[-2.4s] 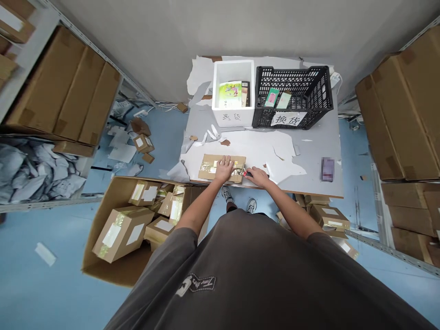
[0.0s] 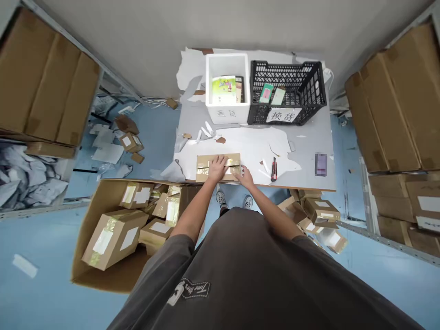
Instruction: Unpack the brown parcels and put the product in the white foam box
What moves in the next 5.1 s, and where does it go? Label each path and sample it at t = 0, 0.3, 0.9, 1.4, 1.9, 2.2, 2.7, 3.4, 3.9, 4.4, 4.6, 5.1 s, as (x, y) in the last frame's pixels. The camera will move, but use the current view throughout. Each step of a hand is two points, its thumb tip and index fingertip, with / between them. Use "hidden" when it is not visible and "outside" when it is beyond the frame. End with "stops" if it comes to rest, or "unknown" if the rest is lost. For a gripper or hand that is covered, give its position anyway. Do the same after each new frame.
long brown cardboard parcel: (218, 168) (214, 164) (207, 162) (205, 167) (208, 163) (211, 162) (211, 162) (189, 158) (194, 160) stops
green and white checkered product box: hidden hidden hidden hidden hidden hidden hidden (222, 152) (235, 155) (244, 157) stops
white foam wrapping sheet: hidden hidden (193, 166) (193, 166) (197, 165) (202, 164) (206, 159) (214, 151) (236, 153) (246, 158) (266, 159) (265, 153)
left hand: (224, 165)/(226, 158) (195, 167)/(198, 162) (196, 171)/(199, 165) (203, 189)/(203, 184) (211, 183)/(211, 182) (213, 183)/(214, 182) (213, 183)/(214, 183) (188, 180)/(189, 178) (227, 174)/(228, 169) (242, 165)/(244, 165) (262, 173)/(262, 168) (237, 172)/(233, 167)
right hand: (235, 171)/(241, 165) (224, 155)/(231, 147) (209, 165)/(216, 149) (225, 166)/(235, 159) (208, 166)/(208, 160) (212, 168)/(218, 159) unknown

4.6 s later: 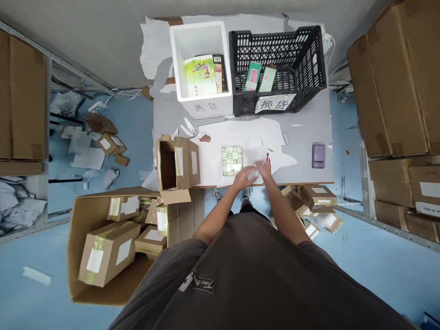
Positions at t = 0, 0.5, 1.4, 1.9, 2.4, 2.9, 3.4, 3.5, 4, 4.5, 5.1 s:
green and white checkered product box: (232, 160) (232, 160) (224, 159) (224, 144) (217, 147) (225, 146) (216, 150) (217, 151) (216, 148) (215, 101) (208, 75)
white foam wrapping sheet: (256, 165) (239, 168) stops
left hand: (254, 175)/(255, 168) (228, 175)/(223, 168) (216, 171)/(216, 160) (240, 176)/(229, 152) (207, 172)/(201, 147) (207, 171)/(200, 149) (214, 173)/(199, 144) (208, 177)/(199, 145) (195, 176)/(192, 144) (187, 125)/(177, 91) (178, 68)/(160, 46)
right hand: (255, 161)/(257, 161) (248, 163)/(250, 160) (227, 169)/(237, 160) (226, 166)/(237, 153) (232, 164)/(240, 148) (231, 172)/(234, 154) (221, 180)/(222, 158) (227, 173)/(233, 154) (220, 175)/(227, 158) (208, 113)/(217, 87) (205, 51)/(215, 21)

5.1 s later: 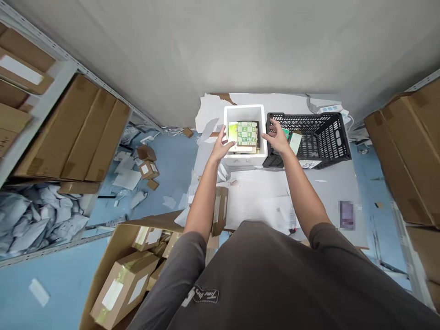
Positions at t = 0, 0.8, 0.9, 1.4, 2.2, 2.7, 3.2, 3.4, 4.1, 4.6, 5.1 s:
long brown cardboard parcel: (219, 211) (219, 211) (219, 211) (219, 211) (213, 214) (211, 213) (225, 212) (231, 214) (368, 278) outside outside
white foam wrapping sheet: (260, 213) (269, 210) (269, 210) (270, 220) (200, 210) (210, 231) (210, 231) (210, 231) (394, 321) outside hidden
left hand: (236, 142)/(226, 126) (252, 225)/(250, 211) (250, 224)/(250, 214) (253, 226)/(256, 226) (202, 227)/(197, 212) (205, 230)/(206, 221) (213, 235)/(215, 233) (217, 238)/(219, 239) (326, 290)/(326, 289) outside (368, 303)/(380, 290)
right hand: (259, 136)/(267, 117) (278, 218)/(285, 212) (279, 218)/(284, 213) (280, 224)/(279, 223) (207, 207)/(212, 200) (219, 231)/(218, 216) (237, 237)/(242, 223) (236, 245)/(245, 226) (345, 300)/(368, 290) outside outside

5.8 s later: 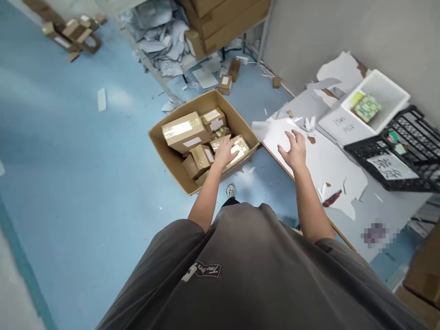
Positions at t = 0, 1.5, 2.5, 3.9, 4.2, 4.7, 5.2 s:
small taped brown parcel: (237, 150) (236, 153) (307, 153) (317, 156) (315, 155) (318, 156) (311, 160)
left hand: (237, 152)/(237, 139) (236, 162)/(227, 148) (298, 151)/(314, 141) (321, 145)/(326, 142) (319, 147)/(323, 140) (318, 153)/(322, 147) (308, 161)/(314, 152)
right hand: (279, 146)/(284, 130) (242, 156)/(232, 143) (308, 166)/(318, 149) (328, 159)/(336, 153) (327, 156)/(331, 152) (327, 158)/(332, 154) (315, 167)/(321, 157)

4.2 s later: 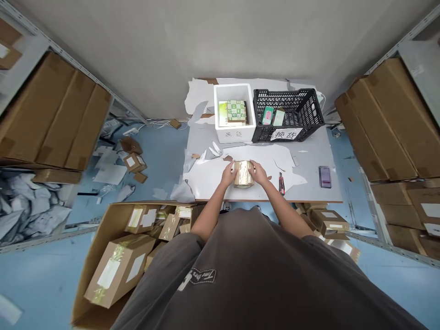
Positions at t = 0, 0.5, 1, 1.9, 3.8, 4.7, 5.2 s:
red and black utility knife: (281, 184) (281, 184) (281, 184) (281, 184) hidden (244, 170) (244, 170)
left hand: (238, 170)/(236, 161) (241, 176)/(240, 168) (243, 185)/(241, 173) (242, 186)/(236, 170) (247, 185)/(237, 168) (246, 183)/(240, 167) (245, 182)/(240, 168)
right hand: (250, 170)/(250, 162) (250, 174)/(250, 166) (252, 182)/(249, 170) (252, 183)/(247, 169) unknown

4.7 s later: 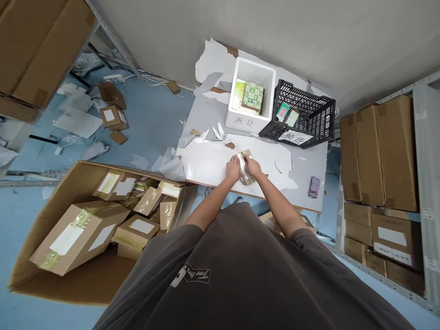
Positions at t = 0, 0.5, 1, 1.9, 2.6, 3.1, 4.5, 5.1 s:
red and black utility knife: (245, 162) (246, 162) (248, 162) (260, 183) (271, 172) (269, 166) (273, 189) (274, 187)
left hand: (243, 175)/(241, 158) (243, 175)/(241, 159) (243, 174)/(241, 158) (243, 175)/(241, 158) (243, 177)/(239, 161) (247, 178)/(250, 175) (248, 184)/(249, 172) (249, 174)/(250, 161)
right hand: (247, 162)/(244, 156) (247, 165)/(244, 158) (247, 169)/(244, 161) (258, 191)/(254, 181) (260, 175)/(269, 168) (256, 172)/(264, 162) (261, 183)/(262, 188) (268, 182)/(264, 185)

